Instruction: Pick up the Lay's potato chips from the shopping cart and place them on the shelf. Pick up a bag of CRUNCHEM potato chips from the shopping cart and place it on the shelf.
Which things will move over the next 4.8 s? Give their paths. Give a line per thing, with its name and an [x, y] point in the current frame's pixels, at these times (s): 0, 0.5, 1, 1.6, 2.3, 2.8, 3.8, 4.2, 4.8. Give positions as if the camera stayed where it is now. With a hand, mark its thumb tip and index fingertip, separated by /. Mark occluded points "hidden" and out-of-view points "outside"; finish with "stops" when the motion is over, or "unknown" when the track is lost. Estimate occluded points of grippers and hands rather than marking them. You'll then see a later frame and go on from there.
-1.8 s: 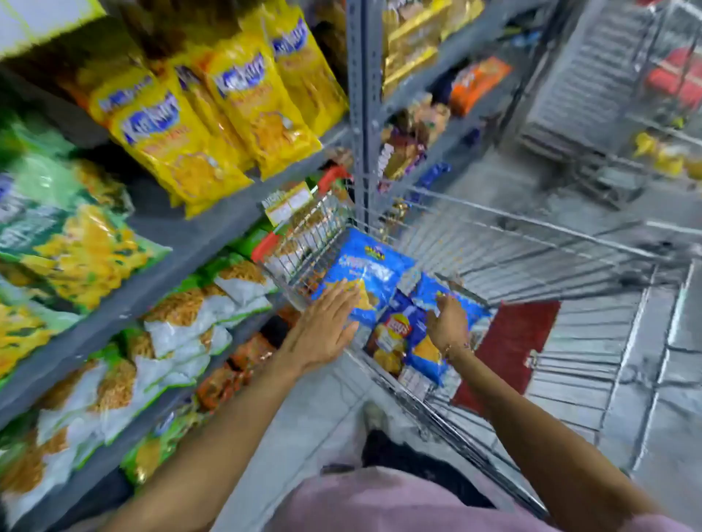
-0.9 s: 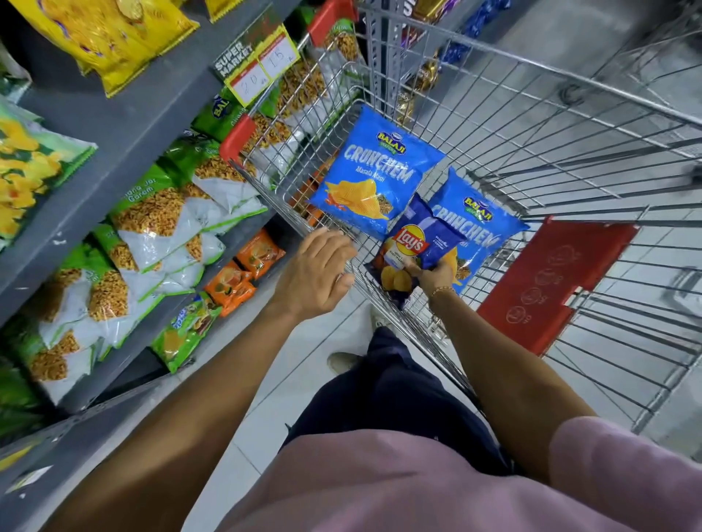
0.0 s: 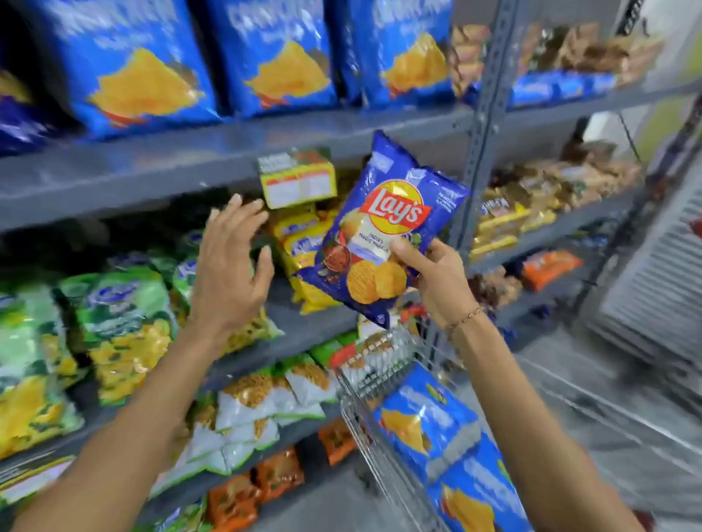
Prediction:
dark blue Lay's chips bag: [383, 229] [22, 41] outside outside stops
blue Balaji Crunchem chips bag: [426, 420] hidden hidden hidden hidden hidden [422, 408] [420, 412] [445, 373]
left hand: [263, 246]/[262, 213] outside outside outside outside [102, 238]/[126, 249] [399, 392]/[390, 389] [403, 396]/[394, 404] [413, 373]/[407, 372]
right hand: [392, 247]/[389, 240] [49, 67]/[45, 55] outside outside outside [188, 222]/[182, 217] [435, 418]/[444, 429] [424, 413]/[445, 436] [450, 394]/[464, 385]

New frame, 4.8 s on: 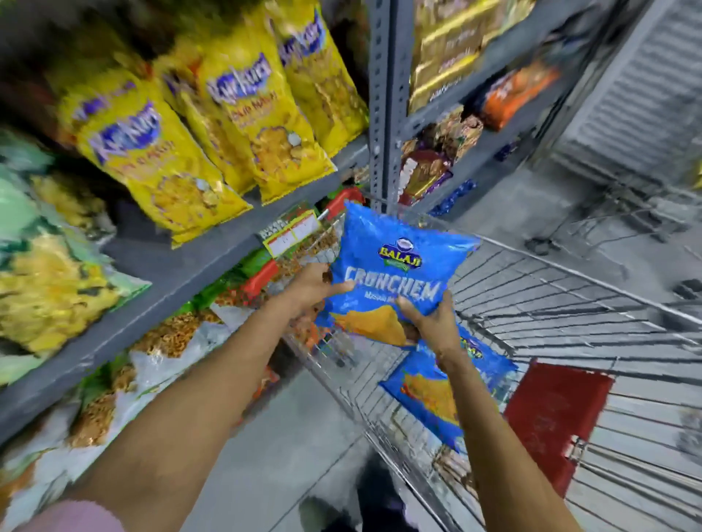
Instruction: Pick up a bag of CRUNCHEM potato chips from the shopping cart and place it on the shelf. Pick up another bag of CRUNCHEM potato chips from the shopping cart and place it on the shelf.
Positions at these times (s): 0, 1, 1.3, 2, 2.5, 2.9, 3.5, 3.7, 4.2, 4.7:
blue Balaji Crunchem chips bag: [450, 384] [450, 384] [450, 384] [450, 384] [450, 384] [443, 370] [442, 378] [438, 377] [429, 358] [392, 220]

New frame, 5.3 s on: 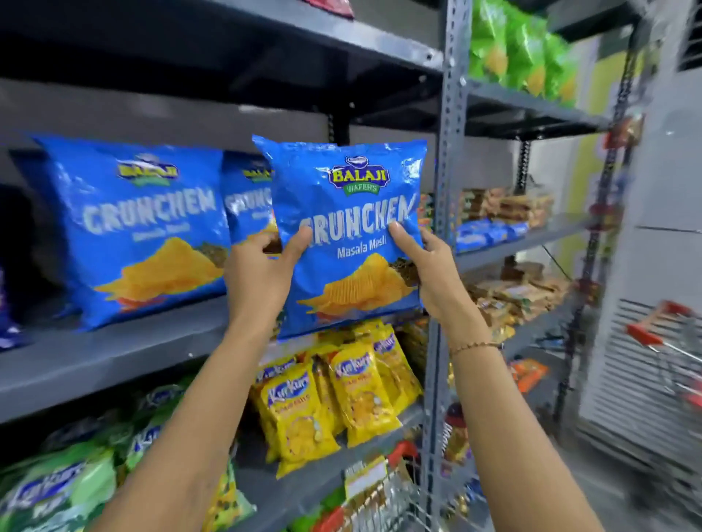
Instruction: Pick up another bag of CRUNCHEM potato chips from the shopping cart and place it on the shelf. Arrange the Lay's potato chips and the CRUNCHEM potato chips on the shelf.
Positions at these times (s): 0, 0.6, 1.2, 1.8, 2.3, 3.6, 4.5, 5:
dark blue Lay's chips bag: [7, 324] [7, 324] [7, 324] [7, 324] outside outside stops
blue Balaji Crunchem chips bag: [143, 228] [143, 228] [143, 228] [143, 228] [143, 228] [143, 228] [129, 223] [123, 226]
blue Balaji Crunchem chips bag: [347, 234] [304, 210] [300, 213] stops
left hand: [308, 226]/[272, 268] [268, 197]/[250, 222] [263, 226]/[244, 216] outside outside outside [103, 306]/[58, 300] [118, 273]/[95, 269]
right hand: [388, 228]/[385, 224] [330, 199]/[346, 206] [334, 212]/[349, 207] outside/[16, 267] outside [147, 244]/[168, 235] [163, 292]/[202, 267] [223, 256]/[237, 238]

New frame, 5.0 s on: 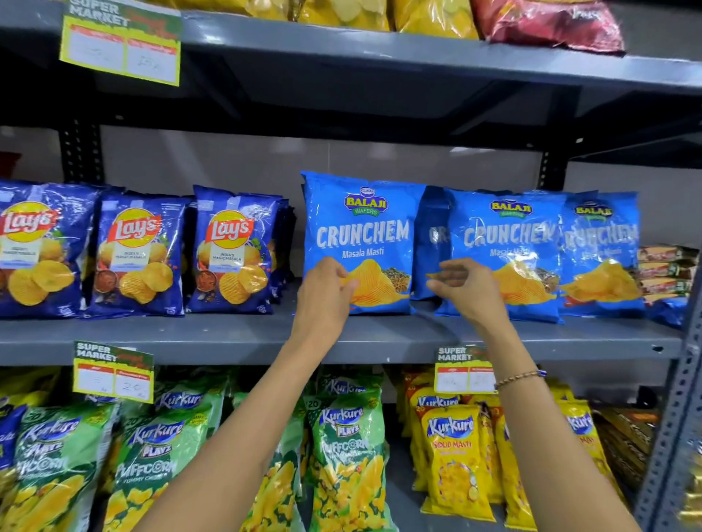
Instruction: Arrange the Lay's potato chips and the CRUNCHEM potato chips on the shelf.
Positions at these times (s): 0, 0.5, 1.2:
blue Balaji Crunchem chips bag: [505, 255] [503, 253] [483, 247]
left hand: [354, 279]/[340, 273] [482, 303]/[444, 277] [459, 308]/[429, 287]
right hand: [427, 281]/[441, 266] [523, 298]/[556, 284] [505, 298]/[524, 278]

